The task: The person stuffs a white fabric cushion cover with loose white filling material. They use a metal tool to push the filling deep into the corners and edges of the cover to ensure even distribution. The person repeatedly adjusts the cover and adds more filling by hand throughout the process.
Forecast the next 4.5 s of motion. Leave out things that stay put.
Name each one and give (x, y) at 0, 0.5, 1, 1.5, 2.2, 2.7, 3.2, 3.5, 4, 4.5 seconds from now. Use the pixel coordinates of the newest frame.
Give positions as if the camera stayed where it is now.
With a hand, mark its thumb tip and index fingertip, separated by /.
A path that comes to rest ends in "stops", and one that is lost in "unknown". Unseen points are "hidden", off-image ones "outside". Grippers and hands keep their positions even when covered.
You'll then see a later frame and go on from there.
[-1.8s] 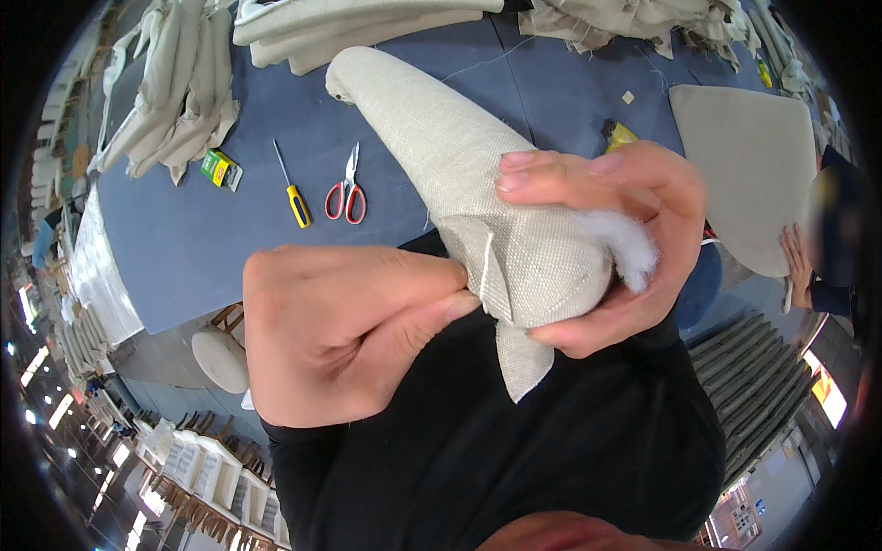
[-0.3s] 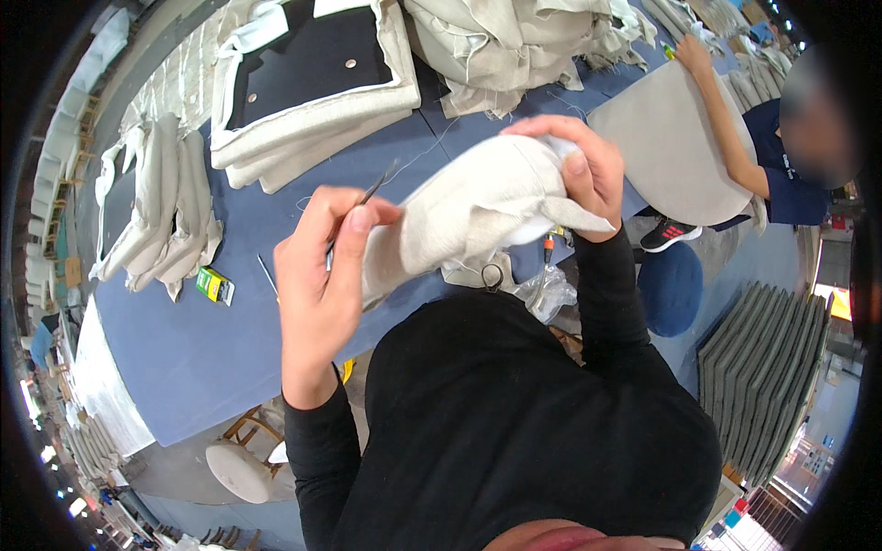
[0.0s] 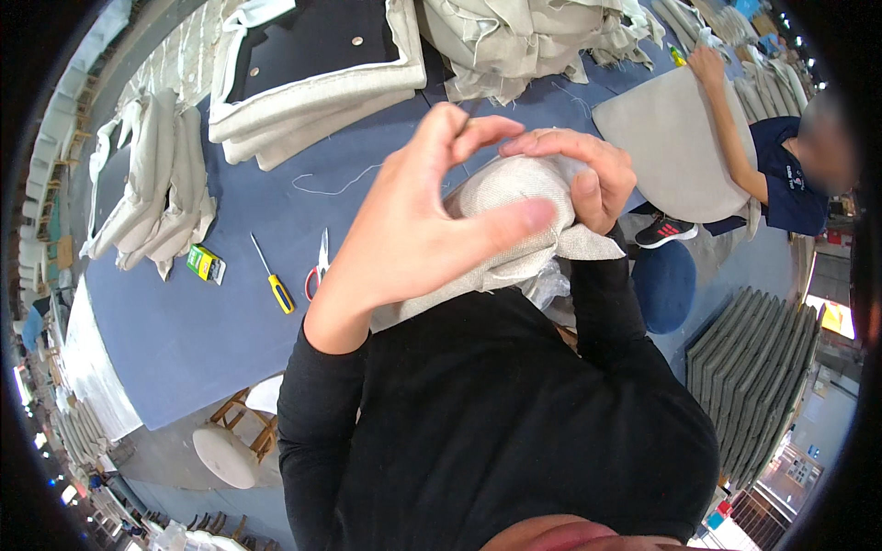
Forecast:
beige fabric-covered seat cushion: (496, 241) (520, 232) (464, 237) (464, 237) (464, 237) (464, 237) (464, 237) (464, 237) (464, 237) (509, 187)
thin metal stuffing tool: (436, 164) (529, 173) (406, 122) (453, 125) (473, 136) (475, 129) (442, 116) (471, 105) (431, 47) (404, 109)
tuft of white filling: (585, 134) (588, 138) (563, 119) (509, 93) (509, 107) (511, 108) (476, 86) (504, 89) (452, 35) (494, 76)
small tuft of white filling: hidden hidden hidden hidden hidden hidden (542, 82) (524, 78) (574, 136) hidden
left hand: (534, 207)/(473, 163) (564, 243)/(508, 172) (485, 172)/(423, 151) (496, 101)/(483, 91) (508, 125)/(489, 116) (510, 127)/(491, 123) (482, 106)/(466, 109) (500, 102)/(493, 97) (460, 41)/(461, 13) (486, 95)/(472, 76)
right hand: (581, 168)/(531, 139) (610, 123)/(573, 111) (625, 83)/(531, 84) (547, 89)/(506, 63) (514, 94)/(499, 90) (528, 89)/(509, 93) (570, 72)/(551, 57) (529, 73)/(509, 72) (593, 131)/(577, 92) (567, 177)/(568, 124)

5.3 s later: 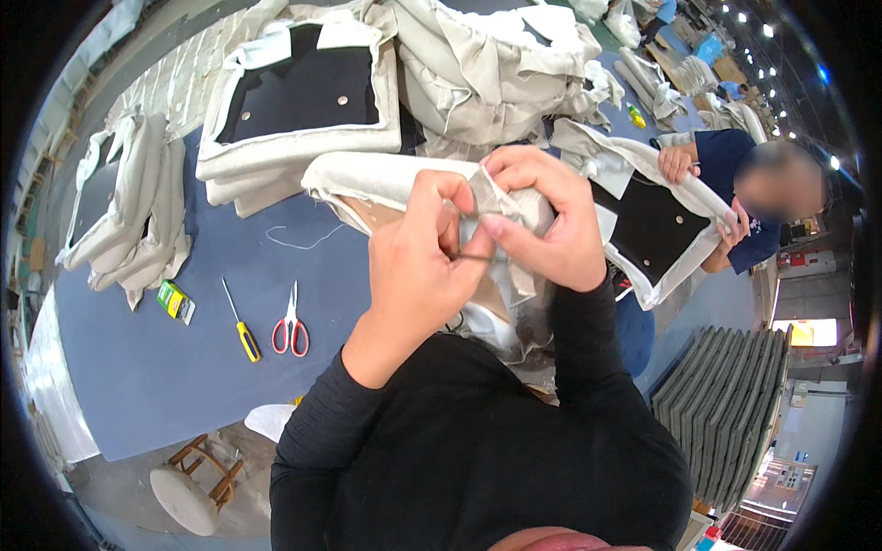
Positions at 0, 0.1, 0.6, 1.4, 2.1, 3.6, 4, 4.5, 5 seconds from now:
beige fabric-covered seat cushion: (475, 227) (470, 240) (465, 231) (439, 229) (430, 231) (414, 272) (411, 271) (414, 247) (444, 228)
thin metal stuffing tool: (469, 256) (476, 240) (484, 229) (451, 230) (431, 228) (391, 321) (396, 309) (265, 333) (330, 206)
left hand: (477, 231)/(460, 204) (484, 239)/(461, 215) (464, 251)/(478, 228) (451, 243)/(439, 249) (425, 243)/(413, 247) (379, 340)/(371, 327) (386, 324)/(379, 314) (316, 308)/(312, 300) (342, 199)/(339, 206)
right hand: (496, 214)/(503, 195) (499, 211)/(506, 188) (511, 197)/(515, 165) (491, 228)/(485, 168) (477, 228)/(475, 158) (449, 337)/(455, 192) (449, 334)/(458, 184) (461, 291)/(461, 156) (547, 160)/(511, 139)

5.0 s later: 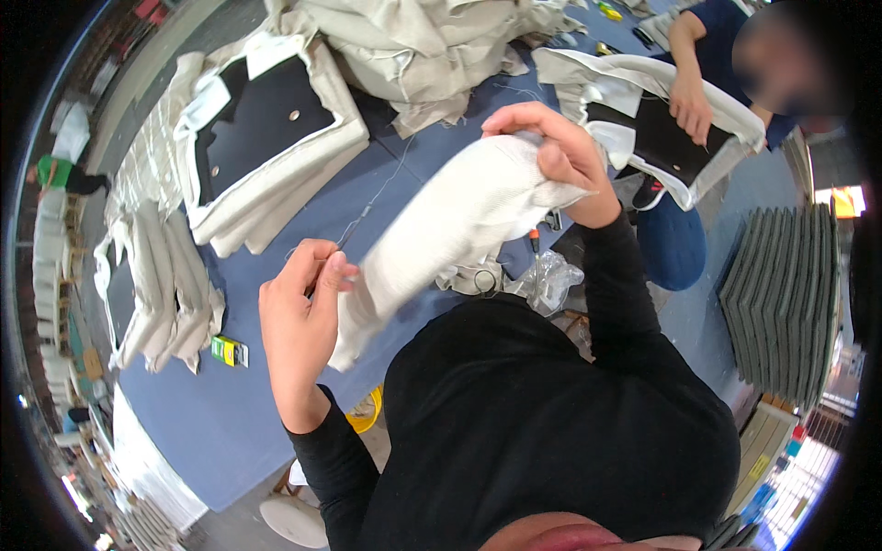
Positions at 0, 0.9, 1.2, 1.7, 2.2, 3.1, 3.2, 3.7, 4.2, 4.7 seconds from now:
beige fabric-covered seat cushion: (448, 234) (454, 286) (454, 286) (454, 286) (454, 286) (414, 241) (411, 244) (403, 243) (395, 242) (395, 245)
thin metal stuffing tool: (328, 262) (420, 111) (468, 84) (391, 136) (458, 101) (499, 202) (469, 202) (458, 177) (414, 207) (426, 206)
small tuft of white filling: hidden hidden (396, 127) (352, 98) (422, 101) (434, 187) (407, 199) (395, 203) hidden hidden
left hand: (336, 252)/(337, 256) (415, 126)/(408, 102) (384, 133)/(378, 120) (342, 127)/(330, 107) (451, 197)/(426, 141) (353, 146)/(348, 168) (365, 159)/(358, 175) (362, 182)/(342, 175) (346, 193)/(328, 187) (345, 196)/(327, 197)
right hand: (532, 150)/(485, 126) (425, 121)/(392, 94) (498, 54)/(460, 55) (415, 114)/(390, 122) (433, 118)/(424, 110) (450, 199)/(451, 195) (430, 209)/(433, 202) (453, 204)/(432, 189) (432, 217)/(441, 213) (424, 212)/(425, 206)

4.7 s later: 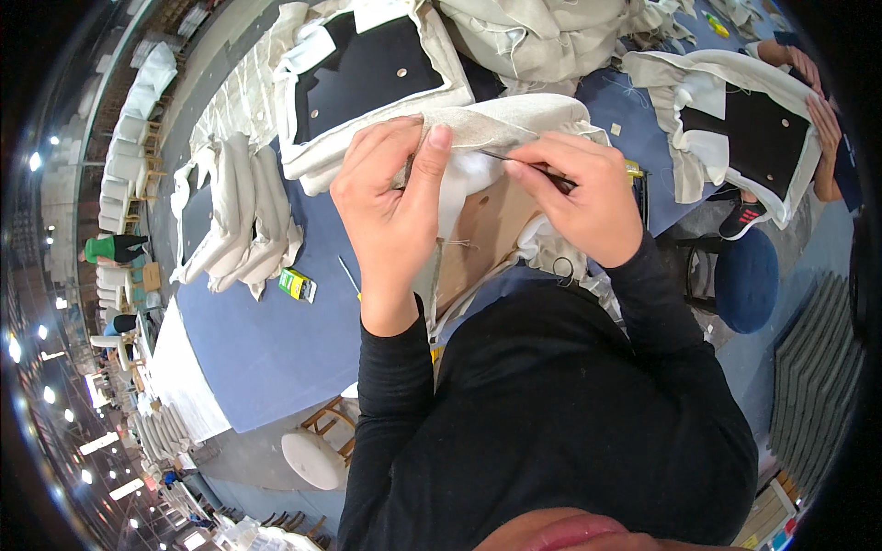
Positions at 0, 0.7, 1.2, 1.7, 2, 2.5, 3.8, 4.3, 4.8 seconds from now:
beige fabric-covered seat cushion: (485, 204) (481, 201) (474, 203) (469, 209) (464, 201) (521, 271) (531, 295) (531, 298) (530, 302)
thin metal stuffing tool: (524, 164) (514, 172) (514, 187) (496, 208) (492, 204) hidden hidden hidden hidden
left hand: (445, 133)/(427, 134) (433, 142)/(416, 147) (439, 161)/(419, 164) (422, 170)/(404, 176) (428, 186)/(408, 187) (491, 357)/(454, 221) (476, 375)/(473, 268) (493, 374)/(483, 271) (502, 377)/(489, 279)
right hand: (520, 169)/(522, 165) (516, 178)/(517, 168) (512, 193)/(508, 188) (518, 217)/(515, 218) (501, 209)/(501, 222) (533, 297)/(537, 311) (603, 328)/(599, 338) (579, 352)/(576, 359) (584, 349)/(577, 352)

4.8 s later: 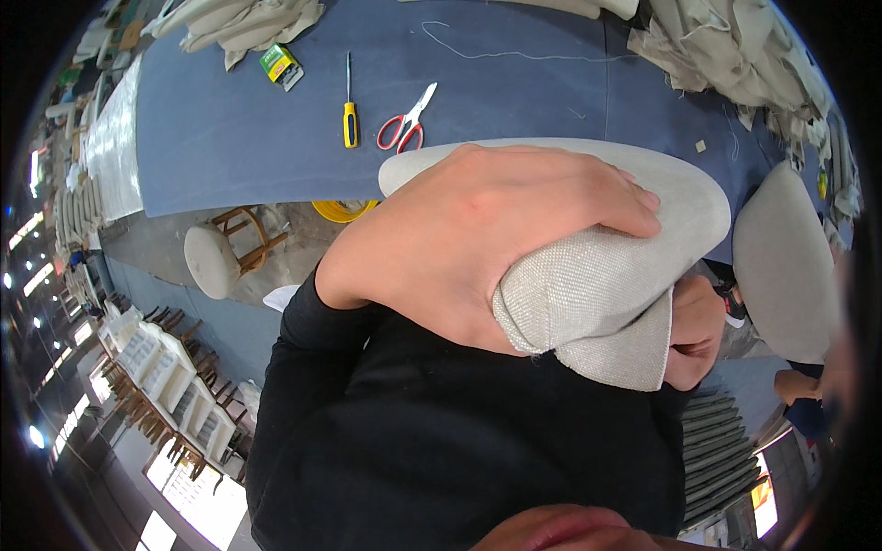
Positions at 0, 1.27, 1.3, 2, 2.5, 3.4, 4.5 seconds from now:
beige fabric-covered seat cushion: (586, 248) (622, 260) (632, 259) (673, 289) (668, 275) (669, 275) (562, 223)
left hand: (563, 345)/(638, 224) (604, 336)/(687, 240) (612, 338)/(695, 240) (613, 359)/(697, 331) (619, 340)/(701, 305) (612, 351)/(716, 336) (657, 349)/(725, 266)
right hand: (638, 355)/(623, 349) (720, 378)/(702, 371) (733, 379)/(713, 372) (771, 240)/(739, 236) (771, 234)/(740, 232) (769, 229)/(739, 219) (776, 211)/(750, 195)

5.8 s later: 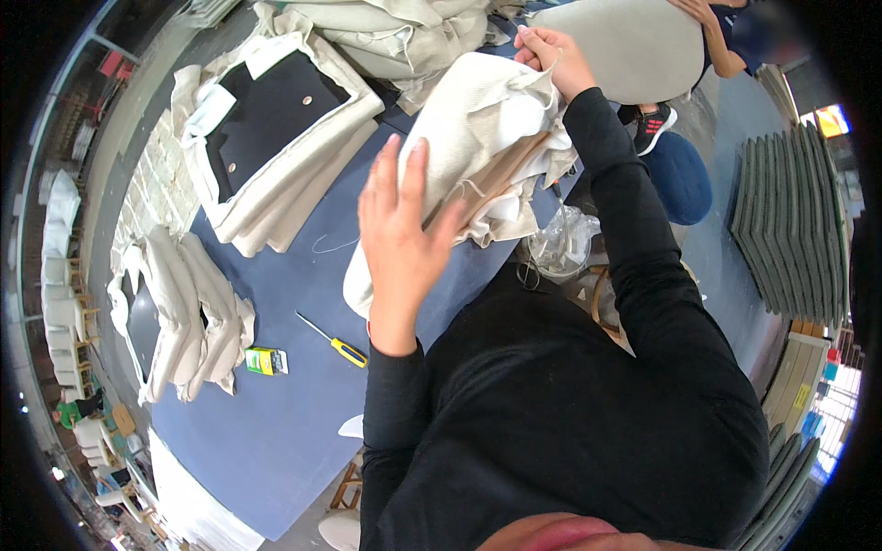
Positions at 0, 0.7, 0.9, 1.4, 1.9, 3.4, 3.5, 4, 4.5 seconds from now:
beige fabric-covered seat cushion: (466, 158) (487, 138) (468, 145) (502, 145) (580, 149) (517, 90) (522, 98) (535, 115) (569, 164)
thin metal stuffing tool: hidden hidden (589, 77) (603, 87) hidden hidden outside outside (548, 54)
wisp of white filling: hidden hidden hidden hidden hidden outside outside outside (500, 82)
left hand: (455, 201)/(418, 142) (486, 247)/(477, 243) (483, 227)/(474, 231) (567, 236)/(550, 192) (596, 209)/(554, 119) (563, 138)/(552, 62) (562, 144)/(550, 63) (564, 137)/(528, 64) (601, 221)/(578, 133)
right hand: (520, 30)/(514, 48) (581, 66)/(577, 78) (582, 64)/(577, 73) (611, 105)/(602, 112) (584, 82)/(576, 93) outside outside outside (507, 73)/(489, 73)

